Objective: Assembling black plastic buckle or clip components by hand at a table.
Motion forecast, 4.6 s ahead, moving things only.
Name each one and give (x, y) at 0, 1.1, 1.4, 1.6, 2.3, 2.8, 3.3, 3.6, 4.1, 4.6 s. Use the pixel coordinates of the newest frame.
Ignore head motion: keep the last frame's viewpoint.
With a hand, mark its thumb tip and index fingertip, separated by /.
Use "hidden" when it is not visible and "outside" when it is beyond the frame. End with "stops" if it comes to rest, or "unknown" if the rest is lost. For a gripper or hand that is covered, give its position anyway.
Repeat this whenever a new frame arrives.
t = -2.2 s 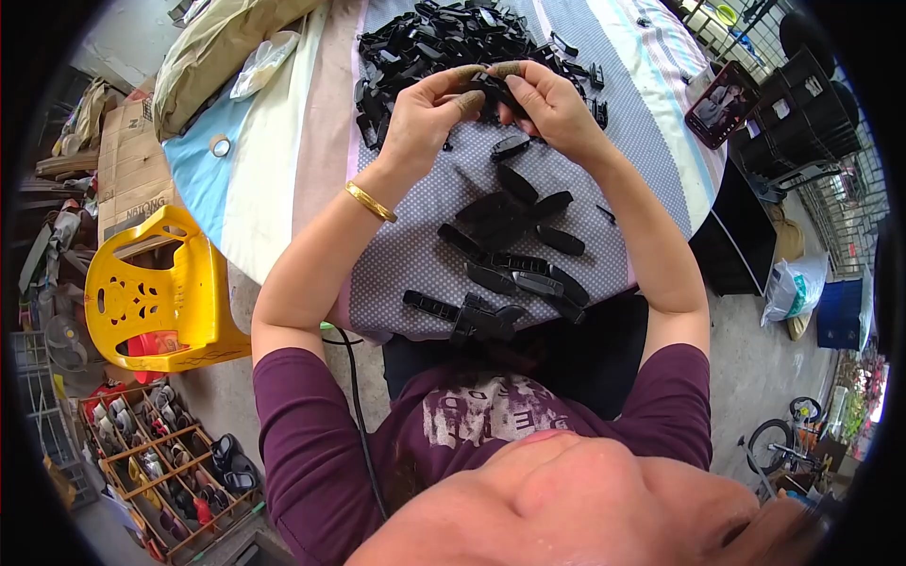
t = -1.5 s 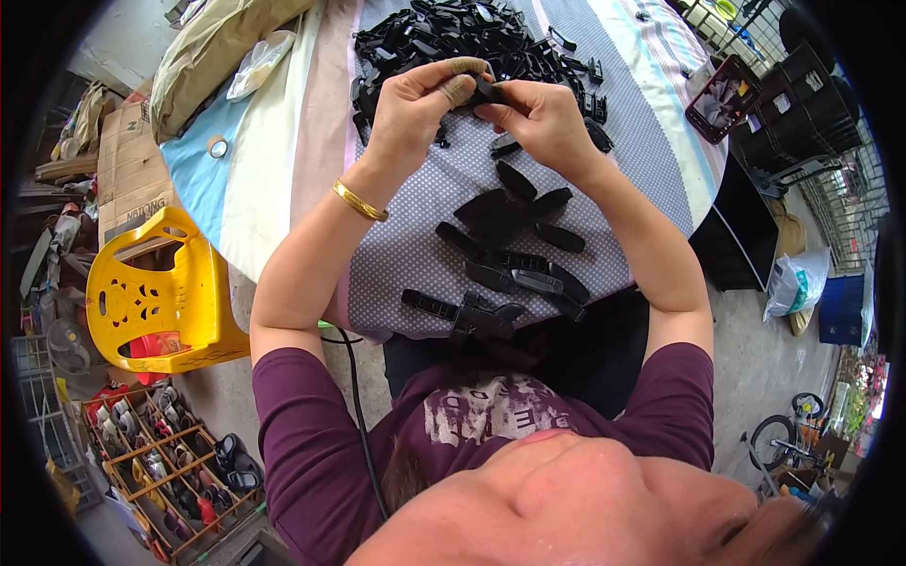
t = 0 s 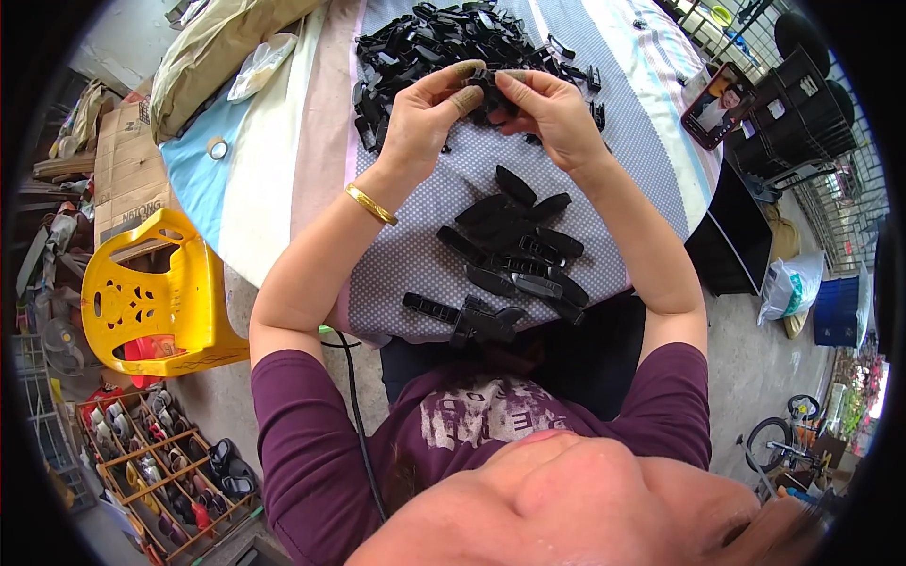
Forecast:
black plastic buckle: (490, 85) (512, 184) (502, 188) stops
black plastic buckle base: hidden hidden hidden hidden (538, 140) (520, 112) (470, 87) (471, 77) (478, 85) (479, 85)
black plastic buckle lever: hidden hidden hidden hidden hidden (561, 47) (561, 31) (489, 82) (493, 94) (489, 90)
left hand: (476, 93)/(480, 68) (526, 180)/(525, 166) (328, 463)/(311, 445) (228, 534)/(190, 563) (354, 310)/(403, 284) (517, 121)/(526, 105) (478, 101)/(476, 74) (468, 92)/(471, 73) (474, 99)/(473, 78) (468, 87)/(475, 68)
right hand: (502, 80)/(490, 79) (584, 148)/(594, 102) (538, 124)/(548, 74) (515, 119)/(501, 64) (574, 79)/(559, 63) (583, 63)/(579, 50) (561, 41)/(559, 27) (503, 80)/(491, 75) (505, 92)/(491, 92) (490, 94)/(494, 89)

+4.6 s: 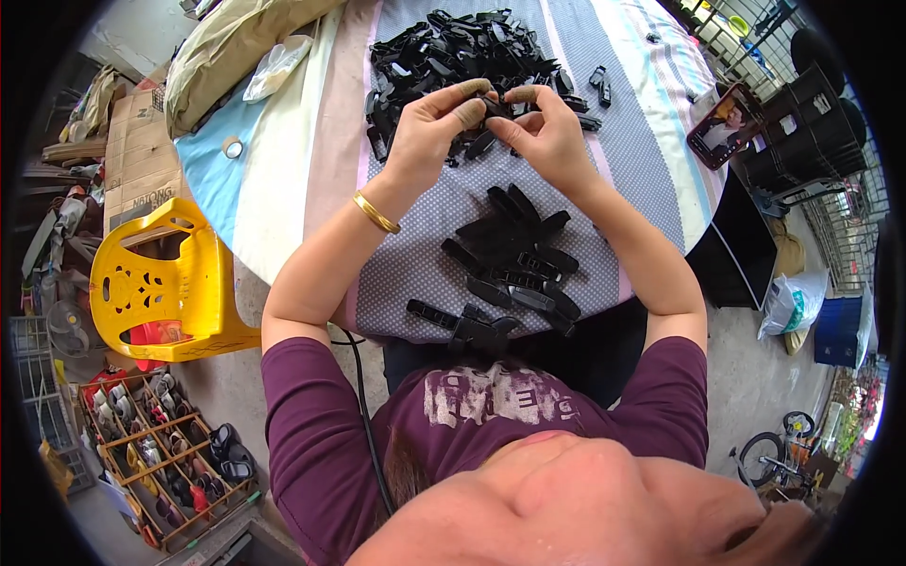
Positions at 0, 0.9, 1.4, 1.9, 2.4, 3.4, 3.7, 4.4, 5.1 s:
black plastic buckle base: (488, 106) (494, 113) (514, 130) (504, 119) hidden hidden hidden hidden hidden
black plastic buckle lever: (498, 109) (500, 113) (521, 128) (510, 116) hidden hidden hidden hidden hidden
black plastic buckle lever: hidden hidden hidden hidden hidden hidden hidden (567, 97) (580, 78)
left hand: (479, 106)/(487, 86) (502, 122)/(506, 88) (527, 141)/(529, 133) (528, 123)/(534, 121) (163, 106)/(131, 131) (174, 85)/(160, 82) (335, 3)/outside (565, 133)/(567, 120) (519, 134)/(529, 114)
right hand: (499, 113)/(504, 107) (493, 135)/(495, 117) (488, 173)/(493, 70) (516, 116)/(490, 79) (511, 95)/(504, 84) (572, 63)/(575, 55) (598, 60)/(613, 63) (563, 108)/(572, 90) (568, 86)/(576, 75)

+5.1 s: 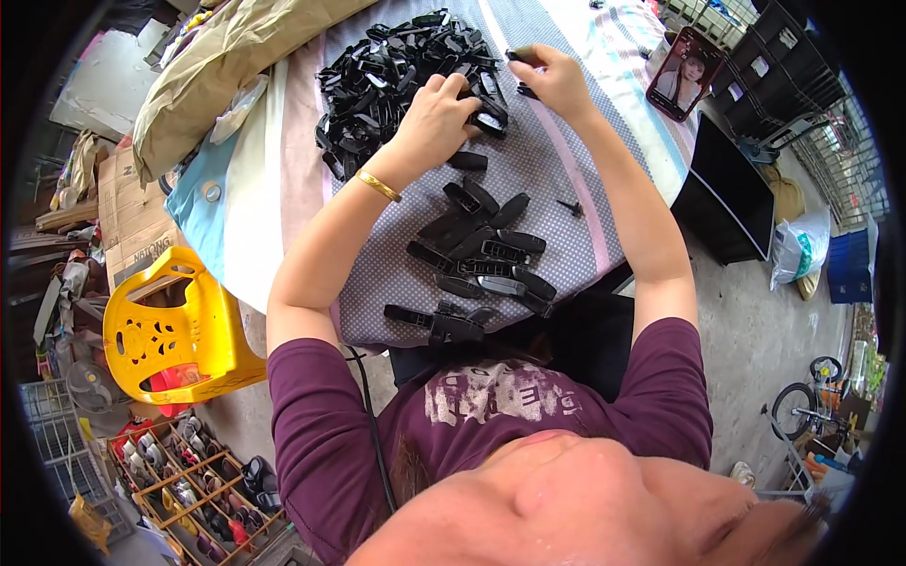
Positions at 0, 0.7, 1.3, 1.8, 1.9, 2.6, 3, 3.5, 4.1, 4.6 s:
black plastic buckle lever: (520, 58) (465, 100) (478, 98) (474, 100) (471, 98) hidden hidden hidden hidden hidden
black plastic buckle base: hidden hidden hidden hidden hidden (423, 80) (457, 108) (443, 94) (452, 100) (437, 72)
black plastic buckle lever: hidden hidden hidden hidden hidden hidden (463, 38) (494, 61) (492, 56) (462, 63)
left hand: (469, 126)/(475, 105) (448, 91)/(462, 81) (463, 94)/(465, 71) (454, 87)/(467, 74) (455, 85)/(467, 72) (441, 81)/(450, 78) (480, 122)/(477, 112) (472, 108)/(463, 81) (456, 86)/(463, 83) (450, 89)/(453, 67)
right hand: (509, 69)/(516, 56) (477, 100)/(463, 89) (479, 90)/(471, 92) (465, 119)/(465, 113) (472, 111)/(472, 107) (456, 95)/(449, 71) (451, 45)/(467, 31) (491, 71)/(495, 58) (496, 66)/(485, 40) (471, 77)/(472, 57)

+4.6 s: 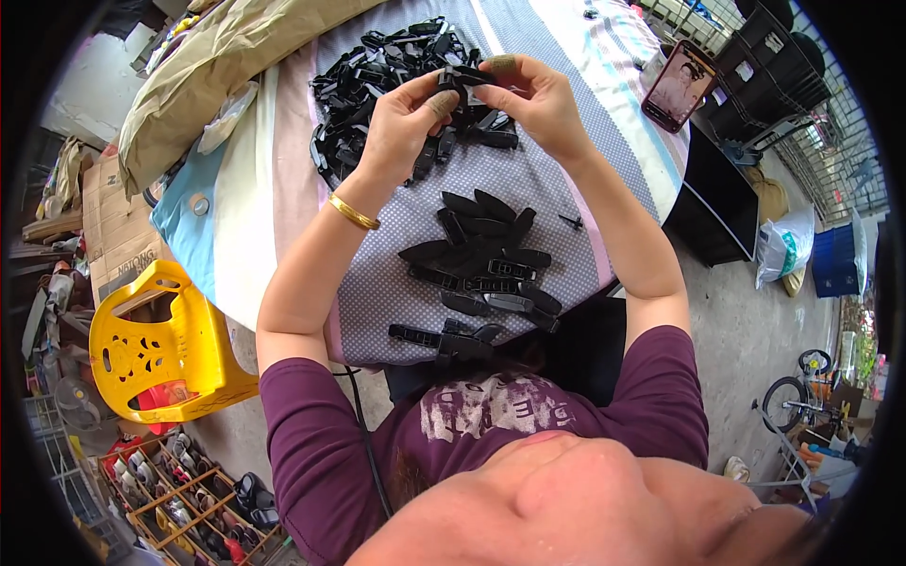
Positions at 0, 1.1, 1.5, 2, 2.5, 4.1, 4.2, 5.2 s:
black plastic buckle base: (446, 85) (456, 103) (535, 223) (557, 239) stops
black plastic buckle lever: (473, 76) (466, 108) (540, 223) (557, 239) stops
black plastic buckle: hidden hidden hidden (471, 93) (459, 80) (557, 201) stops
left hand: (455, 102)/(457, 79) (448, 96)/(463, 79) (519, 195)/(525, 166) (478, 101)/(461, 80) (456, 95)/(452, 69) (478, 115)/(471, 97) (472, 109)/(465, 91) (462, 87)/(458, 65)
right hand: (478, 91)/(478, 70) (456, 130)/(456, 120) (517, 79)/(519, 62) (512, 62)/(505, 45) (471, 95)/(469, 77) (498, 72)/(503, 68) (500, 69)/(504, 66) (468, 101)/(469, 79)

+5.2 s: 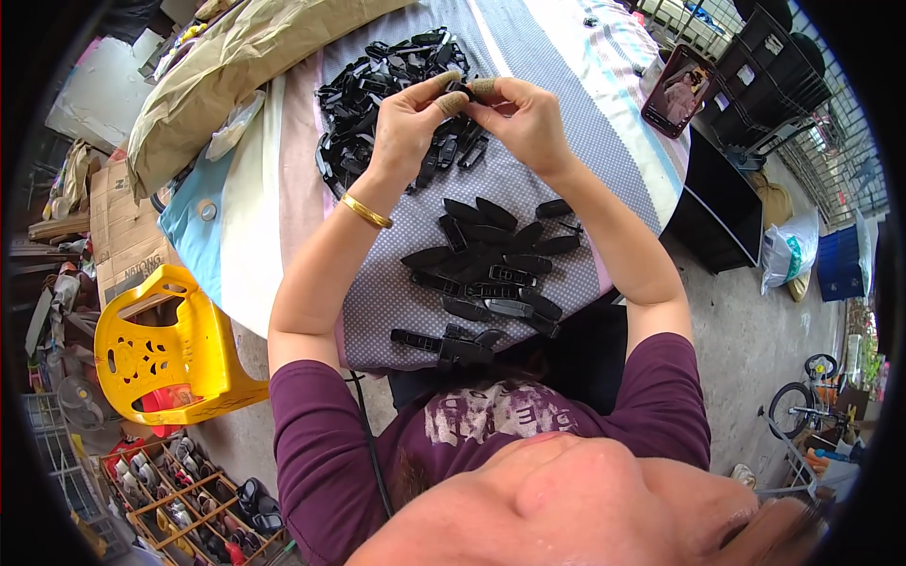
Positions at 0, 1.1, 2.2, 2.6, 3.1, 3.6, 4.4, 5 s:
black plastic buckle: (459, 91) (526, 215) hidden hidden hidden hidden hidden hidden
black plastic buckle base: hidden hidden (472, 119) (464, 111) (456, 87) (460, 92) (459, 106) (518, 210)
black plastic buckle lever: hidden hidden (504, 67) (492, 78) (476, 90) (473, 98) (468, 109) (518, 210)
left hand: (461, 98)/(458, 76) (533, 227)/(535, 206) (483, 137)/(469, 122) (473, 121)/(461, 102) (453, 94)/(453, 75) (454, 91)/(458, 75) (455, 95)/(463, 81) (459, 162)/(450, 142)
right hand: (468, 111)/(468, 89) (472, 111)/(470, 97) (502, 78)/(498, 55) (500, 80)/(501, 61) (479, 109)/(474, 84) (475, 112)/(475, 92) (460, 127)/(460, 115) (507, 150)/(491, 131)

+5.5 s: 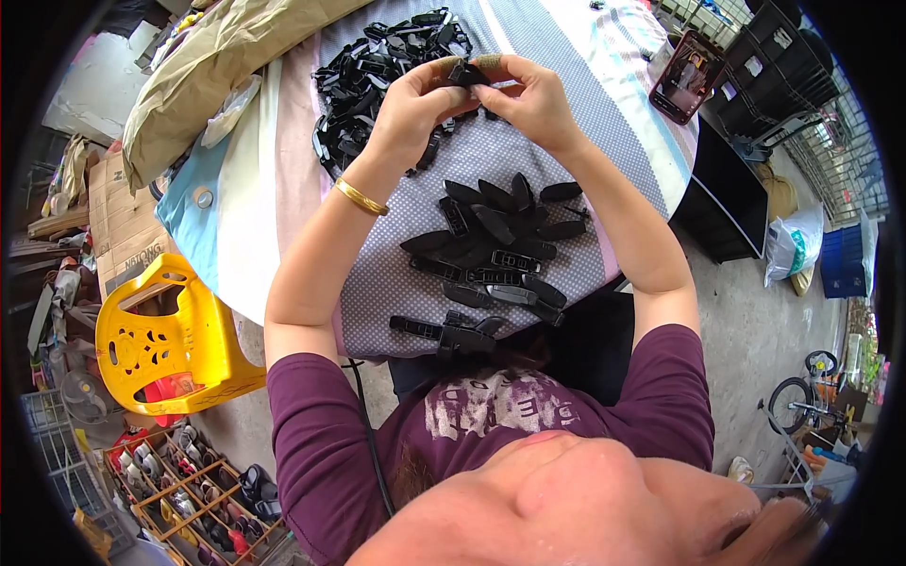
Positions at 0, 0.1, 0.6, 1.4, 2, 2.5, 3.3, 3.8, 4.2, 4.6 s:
black plastic buckle: (469, 75) (471, 71) (469, 74) (497, 149) (509, 171) (509, 171) (509, 171) (509, 171) (509, 171) hidden
black plastic buckle: hidden hidden hidden hidden (479, 88) (461, 66) (466, 81) (474, 102) (494, 181) (494, 181)
left hand: (466, 84)/(461, 65) (460, 80)/(461, 61) (456, 78)/(457, 60) (507, 137)/(512, 113) (450, 126)/(441, 109) (458, 81)/(449, 57) (451, 74)/(457, 57) (487, 114)/(489, 92) (472, 131)/(459, 112) (447, 118)/(457, 97)
right hand: (476, 90)/(470, 68) (477, 86)/(473, 61) (475, 92)/(476, 70) (509, 56)/(502, 66) (477, 88)/(482, 69) (476, 80)/(470, 55) (462, 101)/(462, 86) (504, 97)/(502, 69) (497, 125)/(486, 93) (458, 35)/(450, 14)

